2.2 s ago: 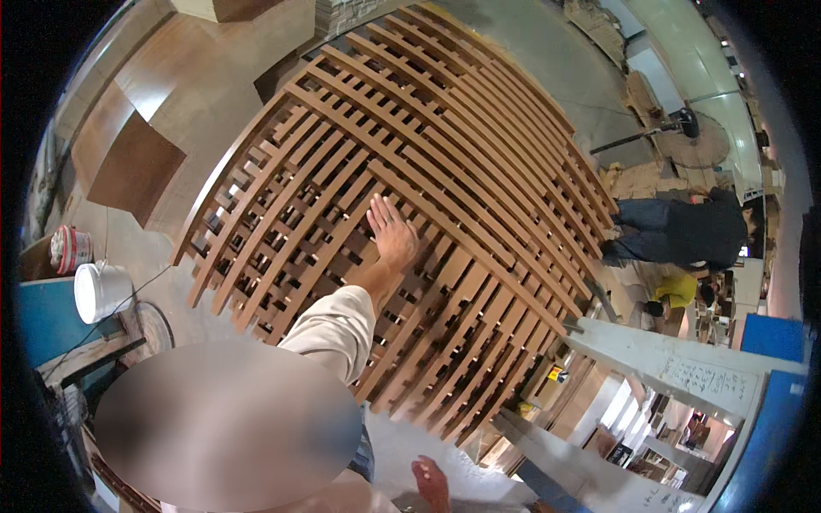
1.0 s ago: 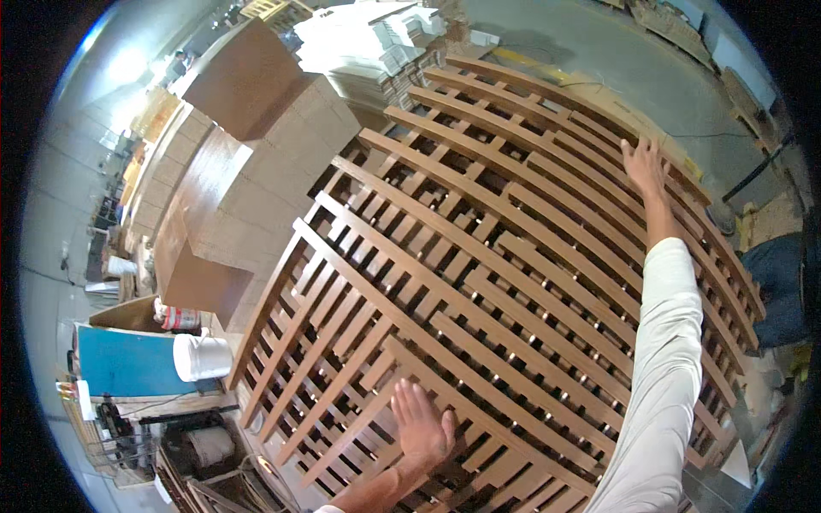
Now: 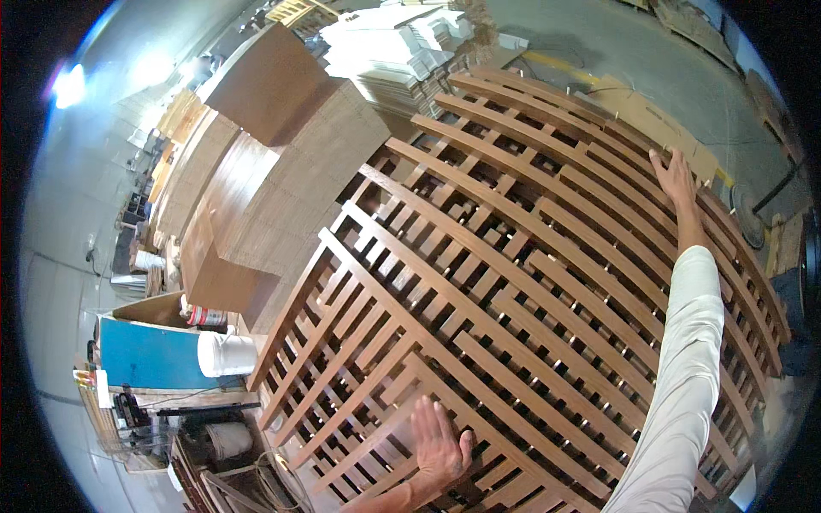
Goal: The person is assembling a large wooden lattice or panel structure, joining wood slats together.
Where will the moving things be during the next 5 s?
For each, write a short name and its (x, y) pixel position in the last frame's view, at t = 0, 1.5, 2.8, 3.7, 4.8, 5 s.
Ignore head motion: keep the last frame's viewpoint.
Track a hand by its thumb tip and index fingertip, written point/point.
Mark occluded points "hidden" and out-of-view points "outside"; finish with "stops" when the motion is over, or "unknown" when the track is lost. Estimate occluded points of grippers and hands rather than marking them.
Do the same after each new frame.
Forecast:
wooden slat lattice panel: (545, 250) (534, 284) (564, 323) (574, 281) stops
long wooden slat: (449, 363) (449, 363) (449, 363) (475, 428) (506, 444) (523, 452)
left hand: (463, 433)/(432, 406) (416, 393)/(387, 367) (495, 477)/(477, 458) (322, 323)/(299, 319) (314, 302)/(319, 294) (340, 316)/(339, 308)
right hand: (646, 149)/(664, 144) (626, 144)/(652, 134) (615, 143)/(633, 131) outside (678, 499)/(677, 497) (682, 506)/(682, 500)

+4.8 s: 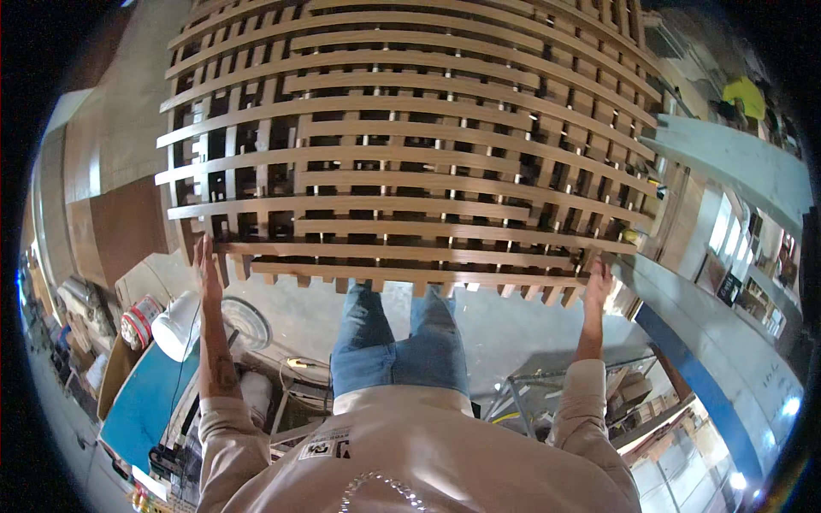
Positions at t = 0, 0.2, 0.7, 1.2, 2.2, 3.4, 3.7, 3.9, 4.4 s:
long wooden slat: (404, 253) (423, 252) (417, 253) (407, 252) stops
long wooden slat: (443, 231) (443, 231) (443, 231) (443, 231) (421, 225) (407, 232) stops
long wooden slat: (391, 205) (391, 205) (391, 205) (391, 205) (391, 205) (346, 209) (353, 219) (395, 216) (406, 216)
left hand: (204, 247)/(204, 238) (225, 242)/(223, 235) (239, 250)/(241, 243) (234, 247)/(234, 244) (241, 223)/(235, 228) (169, 209)/(177, 212) (172, 225)/(180, 222) (212, 215)/(216, 216) (229, 219)/(229, 219)
right hand: (593, 260)/(593, 258) (601, 267)/(600, 261) (593, 268)/(596, 261) (585, 263)/(586, 260) (605, 237)/(603, 236) (535, 212)/(545, 215) (570, 233)/(574, 230) (595, 229)/(596, 231) (594, 224)/(597, 223)

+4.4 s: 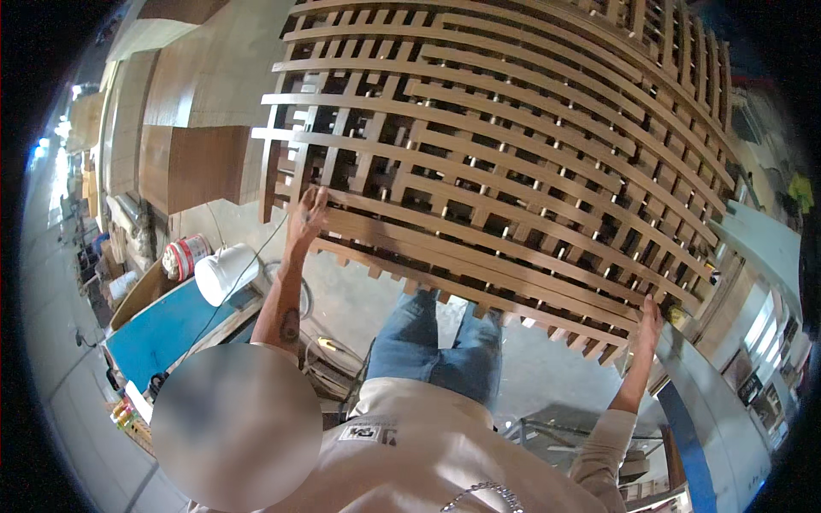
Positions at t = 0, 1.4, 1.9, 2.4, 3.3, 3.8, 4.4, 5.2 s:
long wooden slat: (520, 224) (520, 224) (530, 232) (491, 224) (493, 220) (489, 225) (489, 225) hidden
left hand: (319, 192)/(318, 192) (322, 187)/(314, 183) (366, 165)/(365, 162) (325, 181)/(317, 189) (326, 194)/(326, 194) (321, 218)/(317, 213) (299, 232)/(303, 219) (315, 215)/(308, 216)
right hand: (648, 295)/(650, 295) (649, 296)/(653, 297) (693, 295)/(697, 294) (646, 291)/(653, 291) (652, 302)/(655, 299) (632, 318)/(639, 316) (652, 333)/(651, 327) (642, 319)/(636, 326)

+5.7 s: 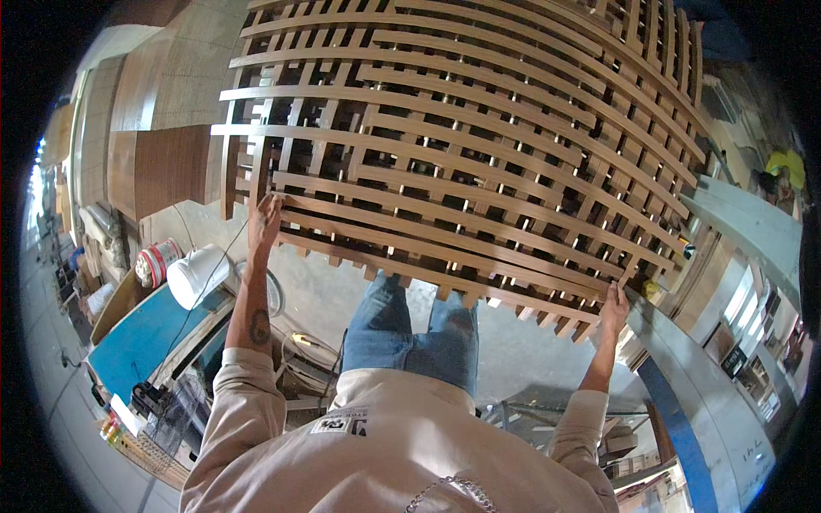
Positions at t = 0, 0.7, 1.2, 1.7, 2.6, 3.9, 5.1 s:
long wooden slat: (434, 156) (434, 156) (434, 156) (434, 156) (434, 156) (329, 168) (386, 240)
left hand: (274, 198)/(272, 195) (287, 168)/(277, 168) (285, 162)/(268, 174) (293, 173)/(280, 181) (353, 165)/(350, 162) (189, 139)/(188, 150) (221, 207)/(220, 202)
right hand: (616, 285)/(616, 285) (619, 259)/(627, 262) (628, 264)/(627, 268) (619, 266)/(628, 268) (673, 260)/(684, 259) (499, 204)/(511, 211) (616, 304)/(617, 299)

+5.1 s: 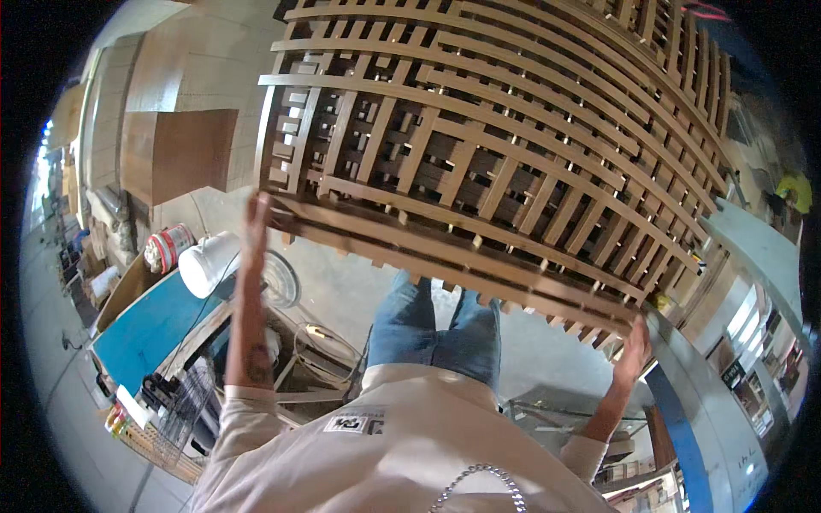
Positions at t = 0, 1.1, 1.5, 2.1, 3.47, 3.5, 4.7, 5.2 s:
long wooden slat: (449, 250) (471, 263) (470, 259) (472, 258) (468, 263) stops
long wooden slat: (539, 160) (539, 160) (539, 160) (539, 160) (536, 188) (537, 185) (474, 218) (482, 227)
left hand: (258, 200)/(254, 194) (318, 222)/(309, 212) (316, 218)/(310, 210) (318, 212)/(317, 211) (400, 124)/(381, 130) (392, 122)/(373, 128) (304, 179)/(300, 163) (312, 182)/(309, 166)
right hand: (641, 318)/(639, 312) (634, 323)/(639, 322) (635, 320)/(638, 317) (632, 316)/(633, 315) (677, 251)/(682, 257) (676, 251)/(682, 256) (653, 290)/(661, 280) (657, 296)/(662, 288)

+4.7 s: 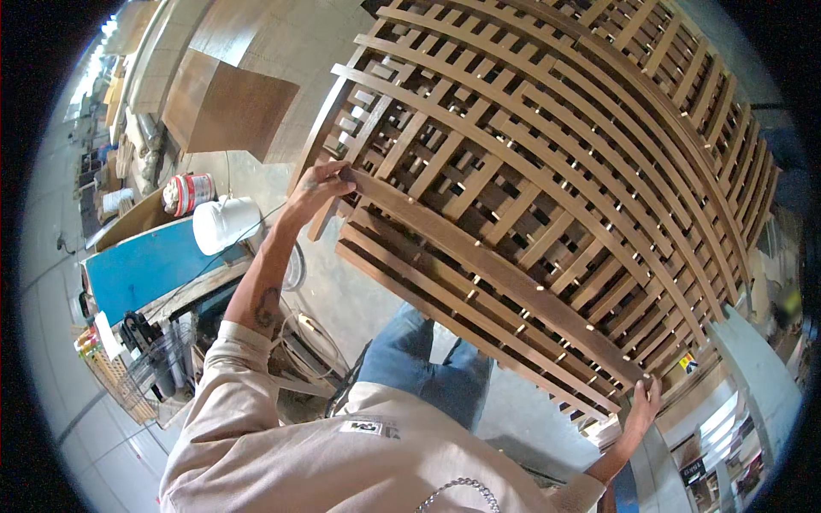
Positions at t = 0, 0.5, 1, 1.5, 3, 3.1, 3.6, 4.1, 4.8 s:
long wooden slat: (475, 301) (475, 301) (475, 301) (486, 298) (491, 311) (491, 314) (496, 314) (504, 321) (504, 321)
long wooden slat: (500, 272) (506, 285) (526, 249) (535, 254) (535, 254) (535, 254) (535, 254) (536, 255) (516, 294)
left hand: (353, 185)/(352, 167) (360, 191)/(361, 173) (383, 173)/(372, 170) (365, 220)/(357, 221) (354, 221)/(352, 214) (351, 215)/(351, 220) (351, 214)/(345, 216) (395, 155)/(384, 155) (387, 177)/(368, 166)
right hand: (644, 384)/(653, 377) (646, 391)/(653, 384) (643, 368)/(649, 364) (623, 390)/(626, 394) (622, 400)/(619, 400) (622, 403)/(616, 401) (618, 402)/(614, 401) (661, 344)/(665, 346) (642, 387)/(646, 387)

